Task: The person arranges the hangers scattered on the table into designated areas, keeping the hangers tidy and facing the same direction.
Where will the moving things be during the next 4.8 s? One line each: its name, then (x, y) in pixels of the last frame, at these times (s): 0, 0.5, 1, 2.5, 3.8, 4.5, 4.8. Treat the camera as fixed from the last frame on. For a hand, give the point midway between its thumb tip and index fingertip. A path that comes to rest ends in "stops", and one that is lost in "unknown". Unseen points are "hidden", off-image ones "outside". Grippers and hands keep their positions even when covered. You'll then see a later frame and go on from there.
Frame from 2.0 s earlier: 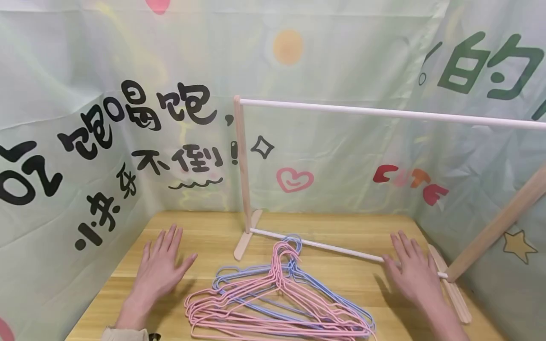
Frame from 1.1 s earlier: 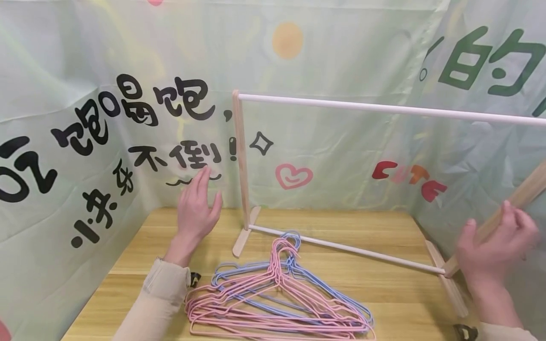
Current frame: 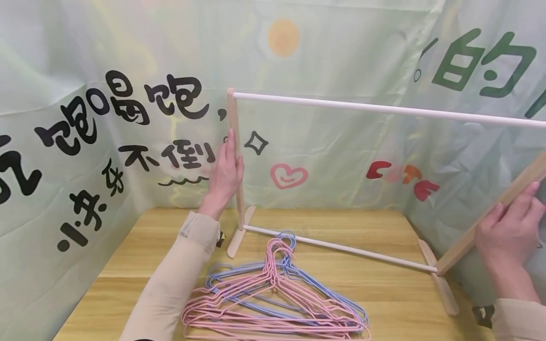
wooden rack with white rails: (357, 180) (352, 178) (341, 175) (288, 163) stops
left hand: (240, 143) (235, 143) (223, 144) (171, 142) (168, 143) (169, 153) (168, 155)
right hand: (528, 195) (519, 193) (496, 186) (409, 157) (395, 173) (340, 220) (321, 241)

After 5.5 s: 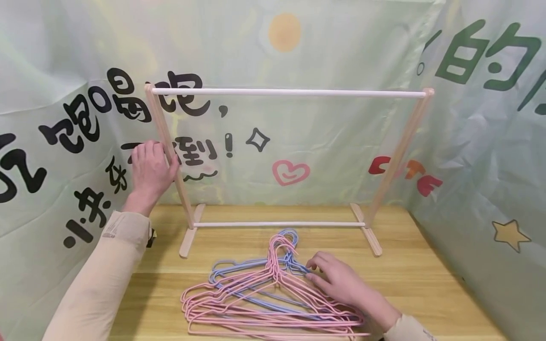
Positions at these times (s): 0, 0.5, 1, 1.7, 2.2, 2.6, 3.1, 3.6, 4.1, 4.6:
blue wire hanger: hidden hidden (288, 283) (293, 270) (302, 254) (306, 244) (308, 252) (310, 259) (311, 248) (316, 234)
right hand: (312, 274) (314, 277) (317, 276) (326, 264) (338, 240) (340, 227) (340, 239) (341, 246) (342, 238) (343, 230)

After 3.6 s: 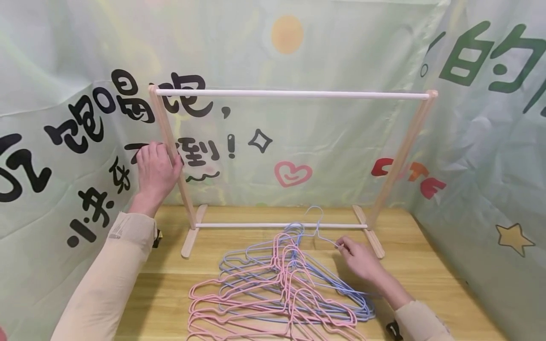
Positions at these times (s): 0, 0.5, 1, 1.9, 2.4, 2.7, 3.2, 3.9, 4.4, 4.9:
blue wire hanger: (312, 260) (313, 250) (318, 236) (341, 240) (354, 235) (356, 229) (389, 201) (417, 157) (406, 160) (403, 164)
right hand: (343, 248) (344, 239) (345, 231) (352, 253) (373, 241) (384, 228) (422, 201) (459, 143) (443, 145) (438, 155)

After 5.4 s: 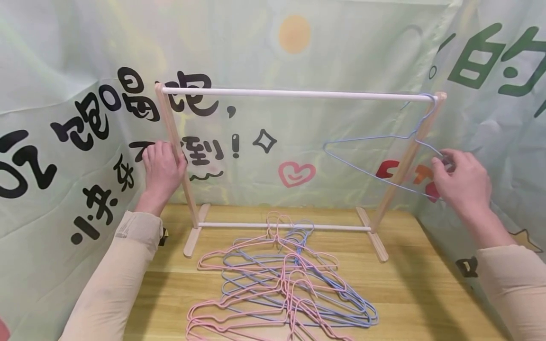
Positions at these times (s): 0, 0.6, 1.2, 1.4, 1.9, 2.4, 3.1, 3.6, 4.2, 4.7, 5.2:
blue wire hanger: hidden hidden hidden hidden hidden (298, 282) (299, 278) (301, 265) (312, 248) (332, 232) (343, 224)
right hand: (447, 156) (447, 156) (402, 202) (386, 224) (360, 255) (347, 278) (344, 279) (349, 266) (364, 250) (379, 238) (395, 233)

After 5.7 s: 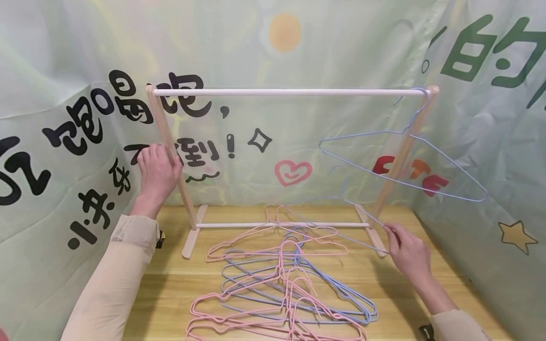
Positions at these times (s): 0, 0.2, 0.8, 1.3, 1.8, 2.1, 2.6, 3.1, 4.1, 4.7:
blue wire hanger: (343, 223) (348, 222) (349, 224) (353, 228) (371, 209) (389, 188) (400, 152) (394, 159) stops
right hand: (393, 229) (398, 230) (403, 234) (412, 241) (431, 228) (451, 205) (463, 171) (456, 170) (456, 172) (426, 199)

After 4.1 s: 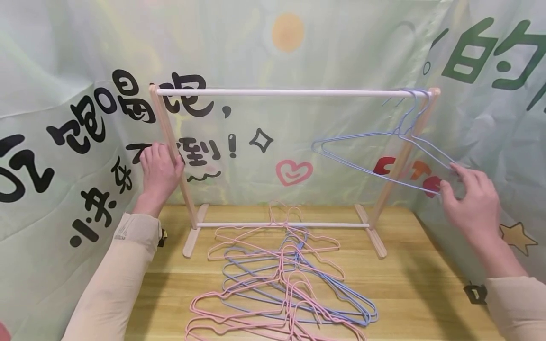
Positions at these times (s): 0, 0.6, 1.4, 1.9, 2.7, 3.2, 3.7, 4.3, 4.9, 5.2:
right hand: (456, 173) (426, 200) (336, 300) outside (314, 315) (346, 288) (354, 292) (358, 286) (352, 285) (349, 288)

